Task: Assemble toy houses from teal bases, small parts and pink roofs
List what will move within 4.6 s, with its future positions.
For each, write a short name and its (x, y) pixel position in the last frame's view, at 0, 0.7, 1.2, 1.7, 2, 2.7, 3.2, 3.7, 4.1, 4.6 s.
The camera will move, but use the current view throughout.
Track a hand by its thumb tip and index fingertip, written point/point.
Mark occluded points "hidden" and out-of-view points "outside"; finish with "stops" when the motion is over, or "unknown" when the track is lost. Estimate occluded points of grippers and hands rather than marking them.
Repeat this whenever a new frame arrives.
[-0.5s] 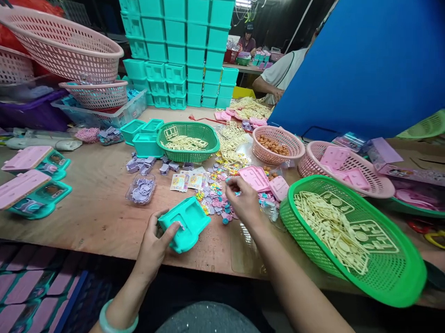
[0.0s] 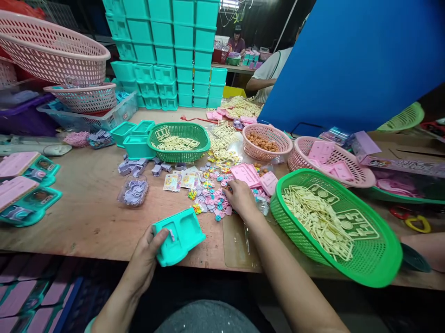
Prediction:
teal toy house base: (179, 237) (195, 234) (186, 233) (176, 236) (176, 236) (168, 236) (174, 238) (174, 238) (173, 239) (168, 242)
brown toy figure: hidden (209, 227) (200, 226) (190, 227) (188, 228) (183, 228) (190, 229) (189, 230) (188, 231) (177, 230)
clear plastic window piece: hidden hidden hidden hidden hidden (225, 222) (217, 220) (203, 226) (198, 226) (182, 233)
left hand: (166, 226)/(170, 222) (187, 223)/(186, 219) (179, 223)/(178, 219) (168, 227)/(167, 223) (176, 229)/(171, 221) (157, 225)/(159, 222) (169, 231)/(164, 225) (170, 229)/(163, 226) (171, 232)/(163, 225) (156, 234)/(161, 225)
right hand: (226, 187)/(226, 189) (262, 211)/(251, 197) (226, 211)/(223, 210) (212, 222)/(207, 220) (190, 236)/(189, 235) (232, 218)/(234, 217) (221, 217)/(219, 221) (204, 220)/(202, 229) (202, 222)/(200, 229) (176, 229)/(175, 210)

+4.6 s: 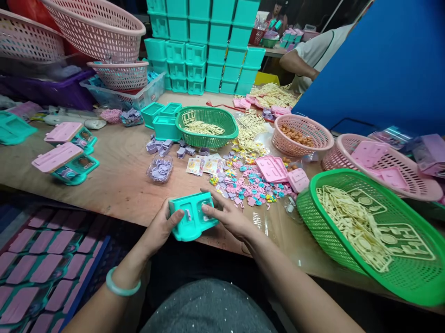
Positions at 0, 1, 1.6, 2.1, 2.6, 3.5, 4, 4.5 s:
teal toy house base: (193, 216) (167, 210) (159, 209) (164, 209) (152, 208) (176, 207) stops
purple toy door panel: hidden hidden (194, 199) (191, 200) (188, 201) (182, 203) stops
brown toy figure: (201, 207) (180, 201) (171, 200) (174, 197) (160, 196) hidden hidden hidden
clear plastic window piece: (206, 210) (180, 204) (171, 202) (176, 199) (162, 197) hidden hidden hidden
left hand: (183, 206)/(185, 200) (150, 202)/(156, 200) (138, 200)/(147, 201) (146, 204)/(152, 201) (129, 203)/(140, 202) (168, 201)/(168, 198) (169, 200)/(168, 199) (172, 205)/(168, 201)
right hand: (202, 205)/(199, 188) (191, 159)/(183, 155) (201, 196)/(189, 195) (194, 206)/(194, 203) (187, 203)/(187, 199) (181, 211)/(187, 207) (180, 209)/(186, 206) (180, 212)/(184, 210)

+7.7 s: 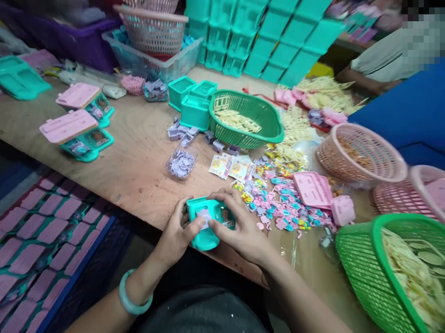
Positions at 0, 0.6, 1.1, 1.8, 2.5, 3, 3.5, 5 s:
teal toy house base: (209, 222) (221, 229) (217, 227) (230, 242) (234, 241) (235, 241) (226, 234) (250, 238)
purple toy door panel: (204, 218) (215, 227) (210, 224) (241, 250) (249, 256) (250, 258) (225, 259) (240, 262)
brown toy figure: hidden (235, 220) (230, 217) (250, 232) hidden hidden hidden hidden
clear plastic window piece: (225, 216) (235, 224) (230, 220) (251, 234) hidden hidden hidden hidden
small blue toy knob: hidden (284, 248) (284, 248) (258, 258) (262, 260) (261, 264) hidden hidden
small bag of colourful parts: hidden hidden hidden hidden hidden hidden (253, 195) (216, 181)
printed sticker sheet: hidden hidden hidden hidden hidden hidden (253, 172) (244, 167)
left hand: (204, 216)/(196, 200) (207, 214)/(203, 209) (204, 214)/(205, 208) (231, 237)/(218, 215) (240, 244)/(221, 215) (241, 248)/(221, 216) (221, 252)/(214, 209) (229, 183)/(216, 173)
right hand: (210, 220)/(207, 202) (274, 233)/(269, 231) (277, 248)/(268, 244) (268, 264)/(262, 265) (263, 266)/(260, 268) (265, 270)/(259, 272) (271, 257)/(269, 252) (243, 165)/(248, 162)

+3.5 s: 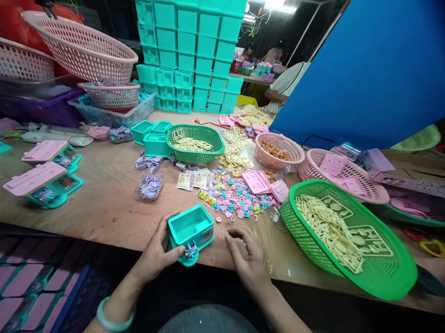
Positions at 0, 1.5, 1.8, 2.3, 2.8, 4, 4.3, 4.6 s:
teal toy house base: (191, 232) (212, 232) stops
purple toy door panel: (190, 250) (205, 252) (205, 252) (205, 252) hidden hidden hidden hidden
small bag of colourful parts: (206, 196) (180, 194) (181, 196) (192, 197) hidden hidden hidden hidden
printed sticker sheet: (202, 179) (202, 178) (201, 176) (211, 197) (211, 178) (183, 167) hidden hidden
cream plastic accessory frames: hidden hidden hidden hidden hidden (184, 168) (233, 179) (309, 222)
left hand: (187, 247)/(181, 216) (190, 193)/(181, 188) (193, 192)/(183, 190) (196, 183)/(191, 186) (214, 178)/(207, 168) (185, 162)/(184, 164) (241, 175)/(234, 174) (338, 224)/(309, 221)
right hand: (225, 238)/(223, 235) (204, 177)/(206, 174) (207, 174)/(210, 179) (214, 190)/(215, 196) (239, 163)/(234, 157) (200, 138)/(203, 145) (257, 170)/(252, 178) (341, 228)/(329, 235)

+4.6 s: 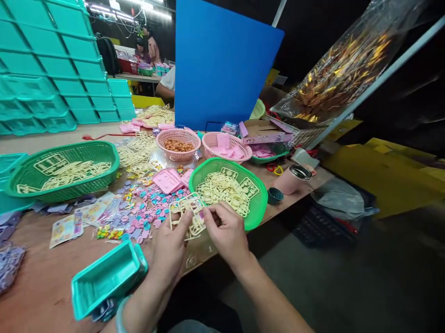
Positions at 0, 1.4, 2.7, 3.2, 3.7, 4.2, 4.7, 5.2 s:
teal toy house base: (109, 280) (109, 280) (109, 280) (95, 302) (115, 282) (110, 285) (110, 286) (98, 310)
pink toy roof: (168, 180) (168, 180) (168, 180) (168, 180) (165, 184) (156, 199) (141, 225) (109, 277)
cream plastic accessory frames: (188, 216) (126, 246) (86, 259) (95, 300) (114, 277) (114, 277) hidden hidden
left hand: (195, 210)/(190, 213) (91, 243)/(127, 223) (56, 270)/(59, 263) (105, 313)/(86, 259) (99, 282)/(102, 284) (103, 280)/(104, 280) (110, 267)/(113, 274) (86, 297)/(90, 258)
right hand: (209, 207)/(206, 216) (112, 244)/(123, 224) (70, 283)/(73, 238) (112, 287)/(79, 290) (156, 201)/(155, 188) unknown

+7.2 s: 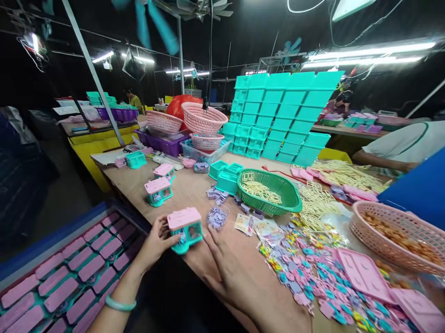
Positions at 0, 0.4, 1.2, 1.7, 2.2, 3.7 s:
teal toy house base: (186, 234) (189, 187) (193, 187) stops
teal toy house base: (227, 182) (227, 182) (239, 214) (245, 248) (262, 265) (263, 270)
pink toy roof: (184, 217) (187, 178) (191, 178) stops
left hand: (183, 233)/(175, 216) (202, 187)/(195, 176) (234, 222)/(236, 201) (252, 267)/(238, 235) (264, 263)/(255, 246) (270, 272)/(249, 238)
right hand: (210, 273)/(205, 234) (225, 265)/(216, 236) (295, 231)/(287, 227) (290, 227)/(287, 227) (276, 270)/(274, 280) (299, 303)/(296, 290)

